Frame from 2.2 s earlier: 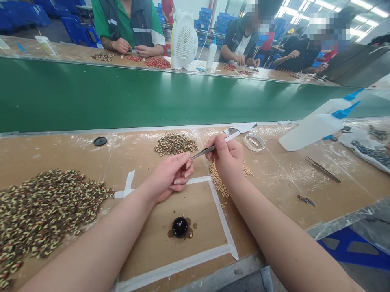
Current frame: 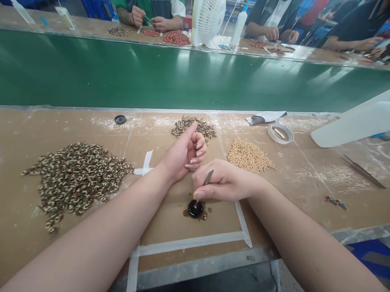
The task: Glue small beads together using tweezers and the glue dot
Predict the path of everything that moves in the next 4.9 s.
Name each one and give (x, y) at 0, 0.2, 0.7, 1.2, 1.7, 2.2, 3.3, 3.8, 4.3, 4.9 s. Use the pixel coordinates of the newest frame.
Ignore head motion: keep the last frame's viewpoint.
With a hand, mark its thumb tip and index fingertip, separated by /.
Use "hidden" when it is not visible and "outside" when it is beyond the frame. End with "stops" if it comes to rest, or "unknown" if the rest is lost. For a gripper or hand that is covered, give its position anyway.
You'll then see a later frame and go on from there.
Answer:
metal tweezers: (205, 185) (206, 182) (204, 183) (217, 169) (249, 143) (262, 134) (237, 130) (239, 129) (238, 131) (228, 138)
small cream bead: (196, 206) (196, 204) (195, 205) (199, 201) (234, 160) (250, 148) (212, 147) (214, 146) (213, 149) (207, 159)
small brown and cream bead: hidden hidden hidden hidden hidden hidden (203, 153) (204, 152) (206, 154) (204, 161)
left hand: (200, 115)/(198, 147) (199, 115)/(198, 146) (200, 116)/(197, 146) (204, 125)/(200, 150) (149, 160)/(151, 161) (128, 170)/(128, 178) (205, 151)/(197, 149) (206, 153)/(201, 148) (206, 156)/(204, 155) (209, 162)/(203, 150)
right hand: (192, 200)/(206, 201) (193, 195)/(209, 199) (192, 196)/(206, 200) (209, 165)/(209, 184) (267, 111)/(249, 141) (284, 104)/(262, 133) (240, 111)/(226, 135) (243, 111)/(229, 134) (244, 113)/(229, 137) (227, 122)/(221, 147)

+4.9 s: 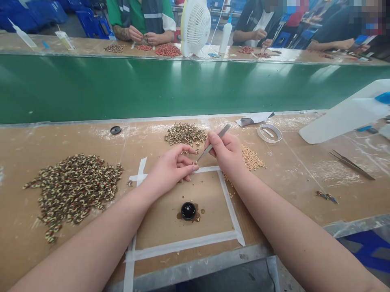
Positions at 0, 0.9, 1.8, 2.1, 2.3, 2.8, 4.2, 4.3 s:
metal tweezers: (213, 143) (211, 144) (200, 150) (218, 137) (215, 140) (208, 141) (223, 140) (222, 140)
small cream bead: (196, 163) (195, 164) (196, 154) (196, 151) hidden hidden hidden hidden
small brown and cream bead: (195, 165) (195, 167) (195, 156) (195, 151) hidden hidden hidden hidden
left hand: (199, 165)/(194, 155) (201, 166)/(193, 159) (197, 160)/(184, 155) (188, 147)/(175, 146) (183, 142)/(175, 142) (180, 171)/(173, 174) (191, 160)/(193, 166) (193, 160)/(196, 169)
right hand: (209, 129)/(208, 151) (205, 132)/(206, 152) (193, 143)/(198, 162) (212, 127)/(208, 144) (208, 130)/(207, 147) (192, 150)/(201, 157) (207, 144)/(212, 157) (209, 141)/(210, 154)

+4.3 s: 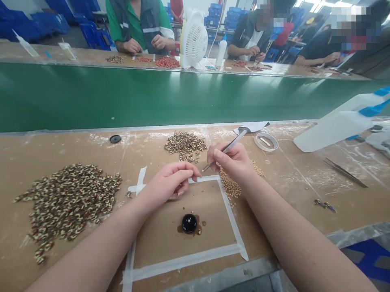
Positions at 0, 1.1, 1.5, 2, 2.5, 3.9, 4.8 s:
metal tweezers: (224, 151) (215, 148) (217, 146) (215, 147) (215, 146) (214, 149) (193, 195)
small cream bead: (202, 171) (195, 163) (195, 164) (195, 165) (195, 164) (195, 169) (188, 222)
left hand: (195, 170)/(198, 179) (194, 162)/(194, 169) (197, 163)/(192, 175) (197, 162)/(193, 173) (197, 161)/(193, 173) (198, 169)/(199, 177) (192, 166)/(194, 159)
right hand: (211, 153)/(212, 165) (201, 151)/(200, 156) (204, 148)/(200, 156) (200, 149)/(201, 158) (200, 150)/(199, 157) (198, 155)/(200, 163) (183, 221)/(189, 221)

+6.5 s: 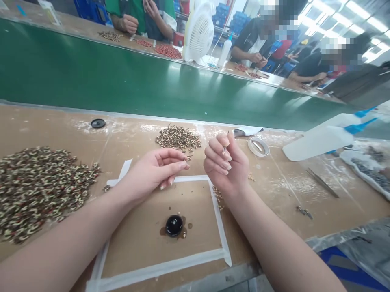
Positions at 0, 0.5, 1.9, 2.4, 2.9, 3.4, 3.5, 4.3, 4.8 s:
metal tweezers: (226, 144) (204, 162) (179, 195) (179, 195) (211, 151) (221, 147) (220, 146) (208, 145) (209, 145)
small cream bead: (223, 153) (188, 194) (172, 225) (172, 225) (205, 169) (220, 159) (219, 158) (188, 161) (188, 162)
right hand: (229, 130)/(220, 149) (192, 170)/(197, 180) (164, 225)/(174, 224) (165, 224)/(174, 225) (208, 144)/(210, 162) (227, 130)/(220, 151) (223, 131)/(217, 151) (197, 142)/(196, 154) (195, 143)/(195, 156)

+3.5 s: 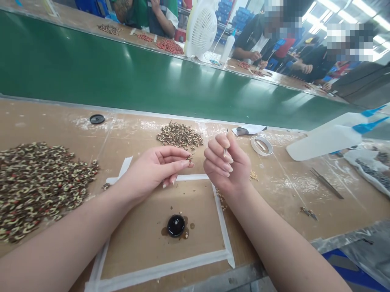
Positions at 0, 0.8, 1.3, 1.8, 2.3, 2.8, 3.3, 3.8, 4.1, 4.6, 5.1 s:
metal tweezers: (225, 144) (213, 143) (214, 143) (215, 143) (216, 142) (217, 142) (235, 127) (225, 137) (225, 134) (225, 150) (223, 149)
small cream bead: (224, 156) (191, 160) (192, 160) (191, 159) (191, 160) (191, 159) hidden hidden hidden hidden hidden
small brown and cream bead: (190, 160) (190, 159) (190, 159) (189, 159) (189, 159) (190, 159) (181, 160) hidden hidden hidden hidden
left hand: (192, 161)/(189, 158) (194, 162)/(186, 160) (196, 162)/(185, 160) (195, 163)/(180, 162) (192, 164)/(179, 164) (190, 163)/(179, 163) (176, 163)/(178, 162) (173, 152)/(173, 149) (181, 154)/(181, 154) (194, 159)/(192, 171) (191, 156)/(183, 167)
right hand: (229, 127)/(222, 149) (201, 139)/(200, 152) (199, 140)/(198, 154) (198, 141)/(197, 153) (199, 141)/(198, 155) (197, 142)/(198, 156) (220, 128)/(221, 144) (216, 140)/(225, 151) (214, 136)/(219, 150) (201, 155)/(196, 165) (199, 152)/(193, 152)

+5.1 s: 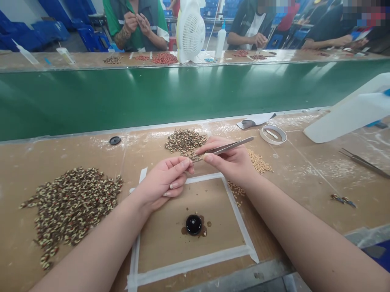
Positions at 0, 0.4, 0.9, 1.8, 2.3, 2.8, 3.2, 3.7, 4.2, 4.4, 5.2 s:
metal tweezers: (222, 149) (220, 146) (217, 149) (218, 148) (219, 148) (210, 164) (203, 186) (201, 193) (201, 193) (201, 193) (218, 143)
small cream bead: (191, 161) (189, 161) (189, 161) (189, 159) (191, 160) (187, 187) (192, 214) (194, 223) (192, 222) (191, 221) (194, 159)
small brown and cream bead: hidden hidden hidden hidden hidden hidden hidden (196, 168) (193, 159) (193, 160) (195, 162)
left hand: (195, 160)/(191, 170) (192, 159)/(188, 172) (194, 157)/(190, 170) (192, 157)/(192, 167) (195, 158)/(193, 170) (136, 174)/(132, 179) (133, 199)/(135, 204) (195, 170)/(196, 169) (194, 162)/(188, 157) (194, 162)/(188, 157) (197, 168)/(191, 158)
right hand: (201, 156)/(196, 156) (204, 149)/(194, 151) (201, 155)/(194, 156) (197, 156)/(200, 158) (196, 156)/(203, 161) (193, 181)/(197, 182) (196, 216)/(196, 209) (197, 228)/(198, 218) (196, 228)/(194, 220) (195, 227)/(195, 219) (197, 151)/(209, 164)

